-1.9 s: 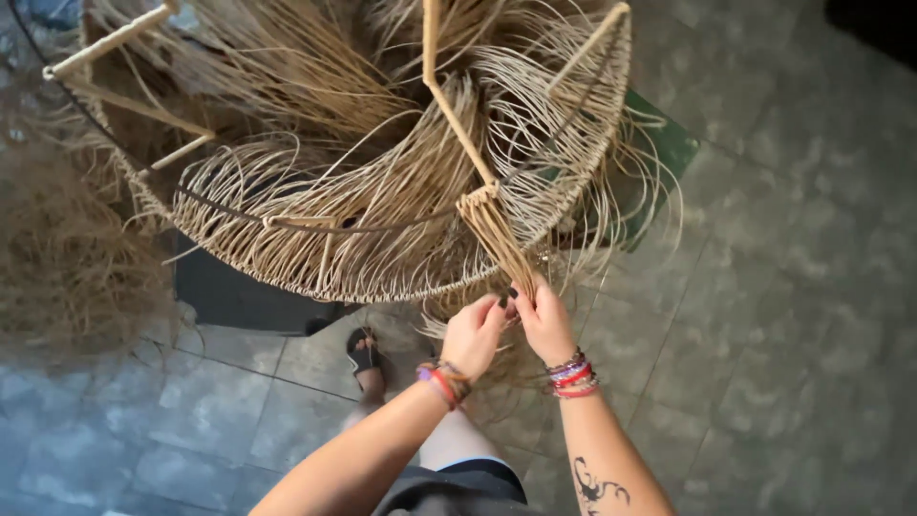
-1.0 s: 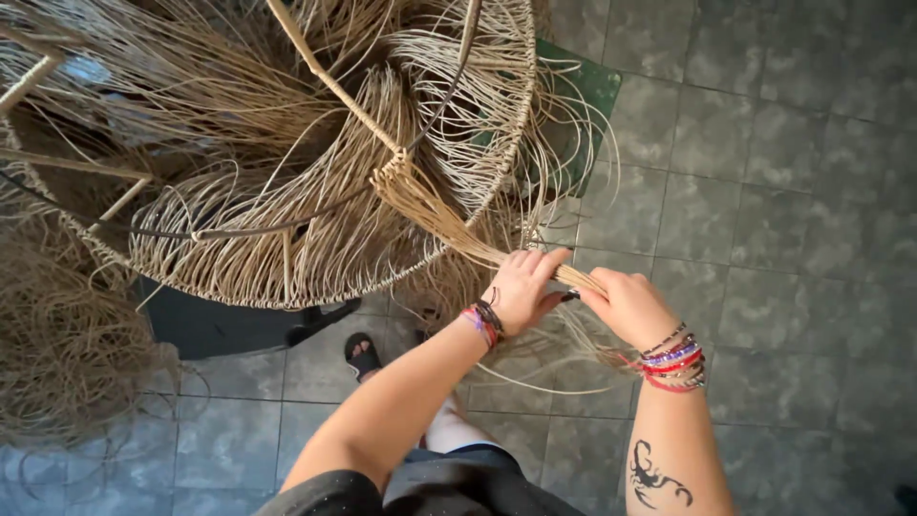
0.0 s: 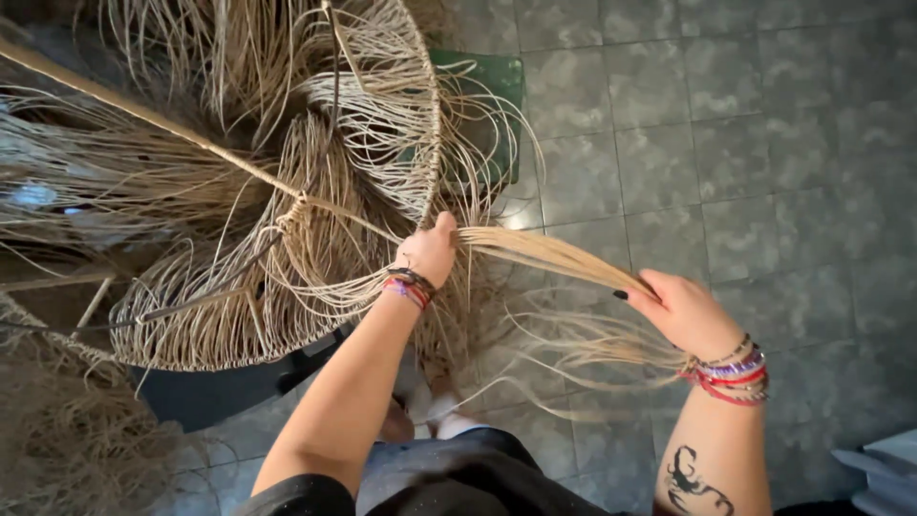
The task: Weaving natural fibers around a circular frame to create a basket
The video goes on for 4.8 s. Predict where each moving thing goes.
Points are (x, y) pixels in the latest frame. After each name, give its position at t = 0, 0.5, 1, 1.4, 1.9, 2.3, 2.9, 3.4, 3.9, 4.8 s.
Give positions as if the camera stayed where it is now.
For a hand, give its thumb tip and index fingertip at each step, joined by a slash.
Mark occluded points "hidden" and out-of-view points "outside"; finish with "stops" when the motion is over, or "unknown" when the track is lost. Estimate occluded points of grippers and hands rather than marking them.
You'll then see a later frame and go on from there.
bunch of knotted tan fibers: (494, 241) (483, 258) (499, 259) (343, 244) hidden hidden hidden hidden hidden hidden
left hand: (457, 240)/(454, 235) (518, 256)/(519, 249) (538, 258)/(535, 227) (423, 298)/(433, 256) (103, 454)/(91, 428) (33, 471)/(27, 454) (51, 406)/(48, 390) outside outside outside
right hand: (623, 295)/(650, 305) (571, 282)/(588, 277) (624, 256)/(645, 245) (453, 282)/(444, 260) (201, 442)/(151, 422) (110, 474)/(58, 454) (109, 360)/(87, 341) outside outside outside

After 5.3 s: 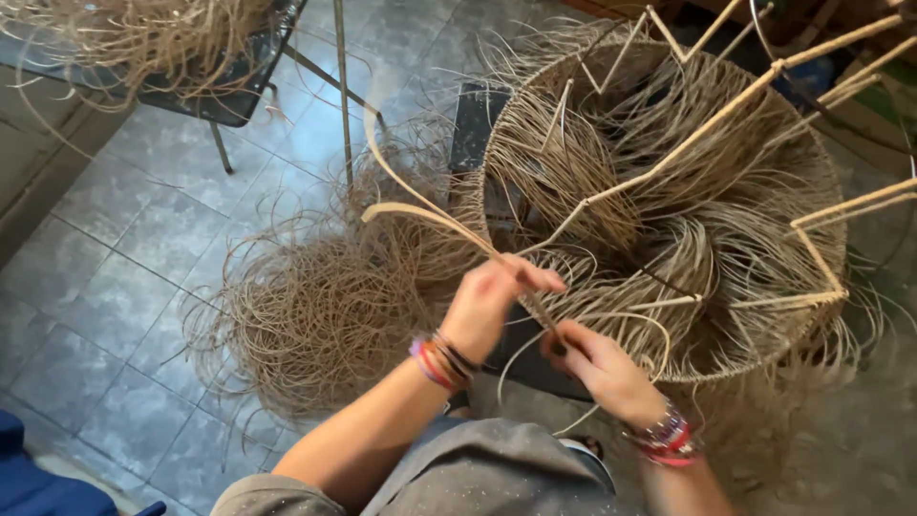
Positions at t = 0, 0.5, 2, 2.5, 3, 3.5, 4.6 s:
long tan fiber strand: (523, 290) (520, 279) (541, 295) (543, 315) (556, 374) (597, 392) (644, 360)
left hand: (517, 265)/(535, 285) (544, 290)/(570, 295) (576, 343)/(572, 353) (529, 277)/(543, 298) (551, 333)/(592, 281) (566, 307)/(577, 334) (607, 408)/(596, 418)
right hand: (561, 349)/(550, 364) (568, 338)/(546, 347) (586, 306)/(572, 311) (604, 324)/(593, 326) (614, 321)/(600, 323) (666, 334)/(653, 334) (671, 311)/(650, 310)

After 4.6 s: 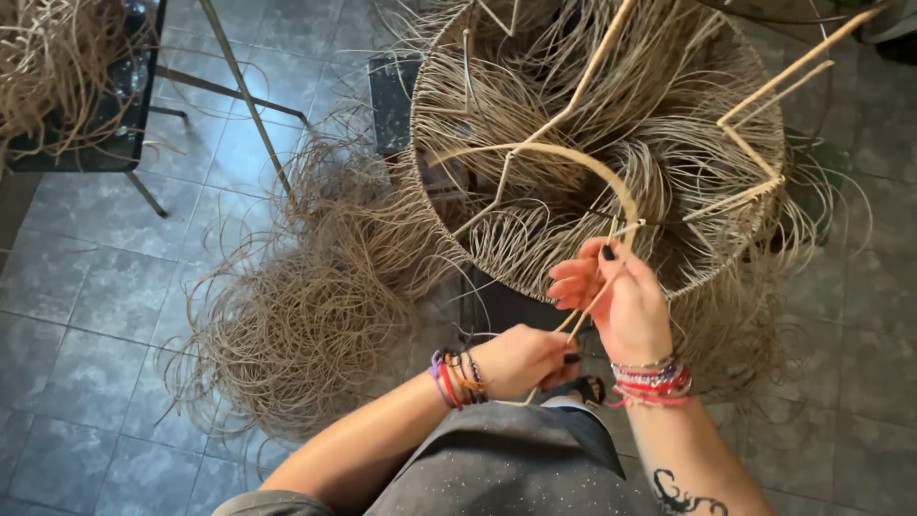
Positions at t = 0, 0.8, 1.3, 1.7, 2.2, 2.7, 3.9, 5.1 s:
long tan fiber strand: (590, 304) (578, 292) (553, 328) (563, 334) (587, 336) (641, 338) (834, 348) (857, 383)
left hand: (568, 360)/(560, 372) (576, 309)/(584, 339) (553, 261)/(577, 249) (575, 285)/(590, 277) (580, 310)/(575, 253) (531, 295)/(535, 295) (709, 344)/(698, 338) (816, 384)/(818, 344)
right hand: (604, 249)/(584, 253) (621, 258)/(594, 254) (573, 292)/(549, 303) (578, 302)/(553, 319) (625, 342)/(614, 338) (747, 389)/(721, 395) outside (891, 373)/(874, 380)

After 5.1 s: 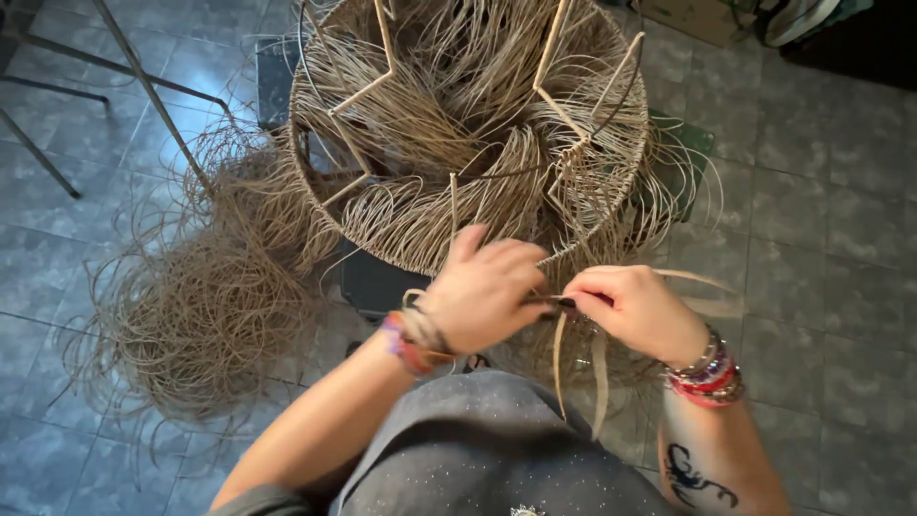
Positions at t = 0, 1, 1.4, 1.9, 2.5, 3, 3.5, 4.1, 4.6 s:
long tan fiber strand: (562, 304) (579, 281) (570, 299) (543, 251) (540, 239) (511, 243) (490, 275) (531, 283) (530, 295)
left hand: (534, 309)/(537, 270) (465, 290)/(470, 280) (525, 305)/(526, 299) (433, 259)/(428, 263) (448, 274)/(446, 275) (408, 255)/(411, 255) (457, 283)/(454, 282) (519, 302)/(511, 288) (519, 318)/(522, 276)
right hand: (580, 290)/(573, 300) (628, 288)/(618, 299) (579, 290)/(570, 290) (591, 256)/(580, 210) (582, 228)/(585, 231) (584, 276)/(572, 274) (524, 278)/(503, 277) (546, 286)/(535, 278) (544, 299)/(538, 293)

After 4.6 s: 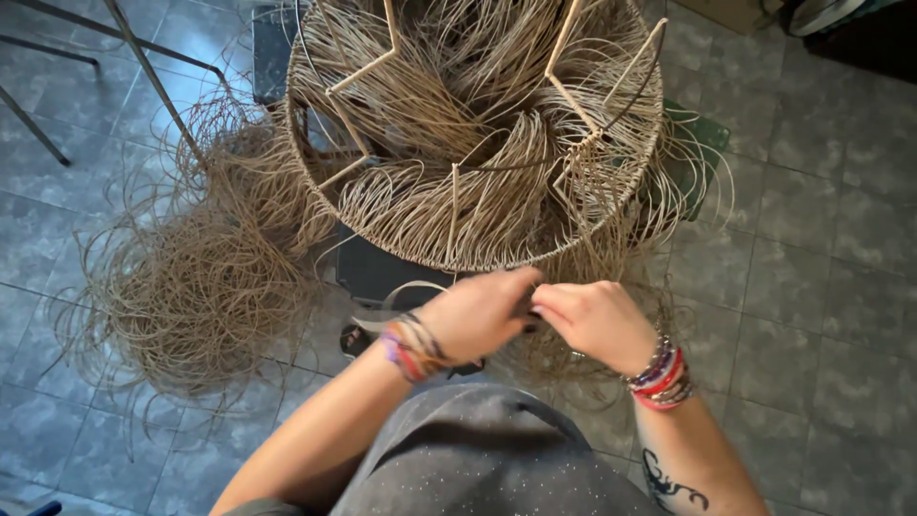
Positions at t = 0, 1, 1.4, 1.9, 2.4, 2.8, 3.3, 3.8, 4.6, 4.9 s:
long tan fiber strand: (530, 298) (535, 195) (545, 168) (515, 139) (481, 182) (549, 185) (554, 182) (541, 181) (547, 190) (545, 195)
left hand: (517, 321)/(523, 278) (508, 190)/(510, 188) (518, 190)/(522, 186) (517, 181)/(517, 173) (530, 188)/(524, 189) (556, 200)/(553, 204) (553, 160)/(552, 155) (549, 194)/(545, 204) (574, 231)/(571, 241) (571, 233)/(568, 246)
right hand: (545, 304)/(539, 297) (568, 202)/(561, 198) (577, 154)/(564, 160) (549, 145)/(542, 138) (548, 172)/(544, 147) (562, 205)/(553, 204) (563, 187)/(557, 184) (554, 193)/(549, 191) (560, 188)/(552, 190) (564, 195)/(552, 198)

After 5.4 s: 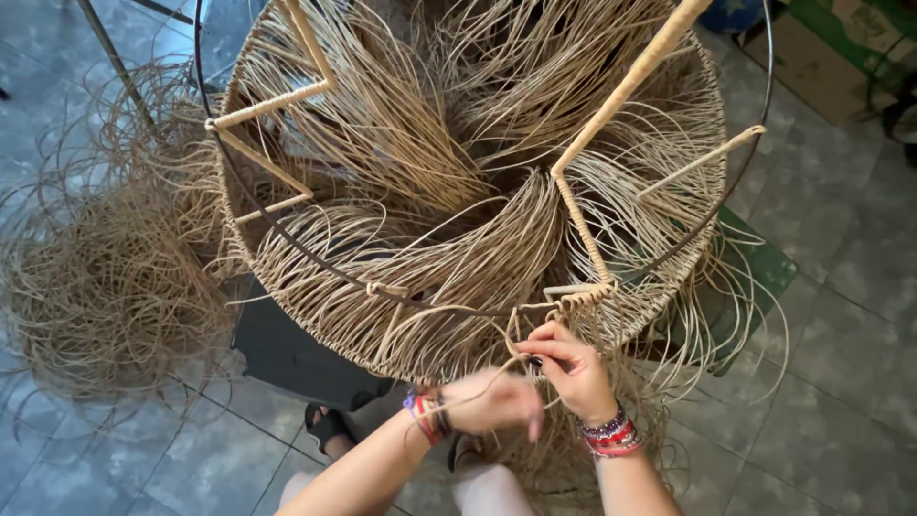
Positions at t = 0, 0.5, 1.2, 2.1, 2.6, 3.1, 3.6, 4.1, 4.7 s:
long tan fiber strand: (512, 338) (506, 336) (503, 330) (508, 335) (501, 336) (500, 335) (445, 257) (508, 334) (506, 328)
left hand: (530, 406)/(528, 429) (531, 389)/(526, 407) (532, 437)/(530, 439) (520, 422)/(515, 424) (536, 424)/(538, 435) (519, 382)/(519, 378) (478, 261)/(484, 298) (452, 202)/(454, 239) (514, 441)/(540, 436)
right hand: (536, 354)/(518, 345) (538, 349)/(527, 343) (532, 347)/(523, 346) (536, 344)/(528, 343) (533, 342)/(526, 341) (527, 353)/(519, 353) (523, 354)/(515, 354) (522, 375)/(524, 375) (523, 338)/(496, 333)

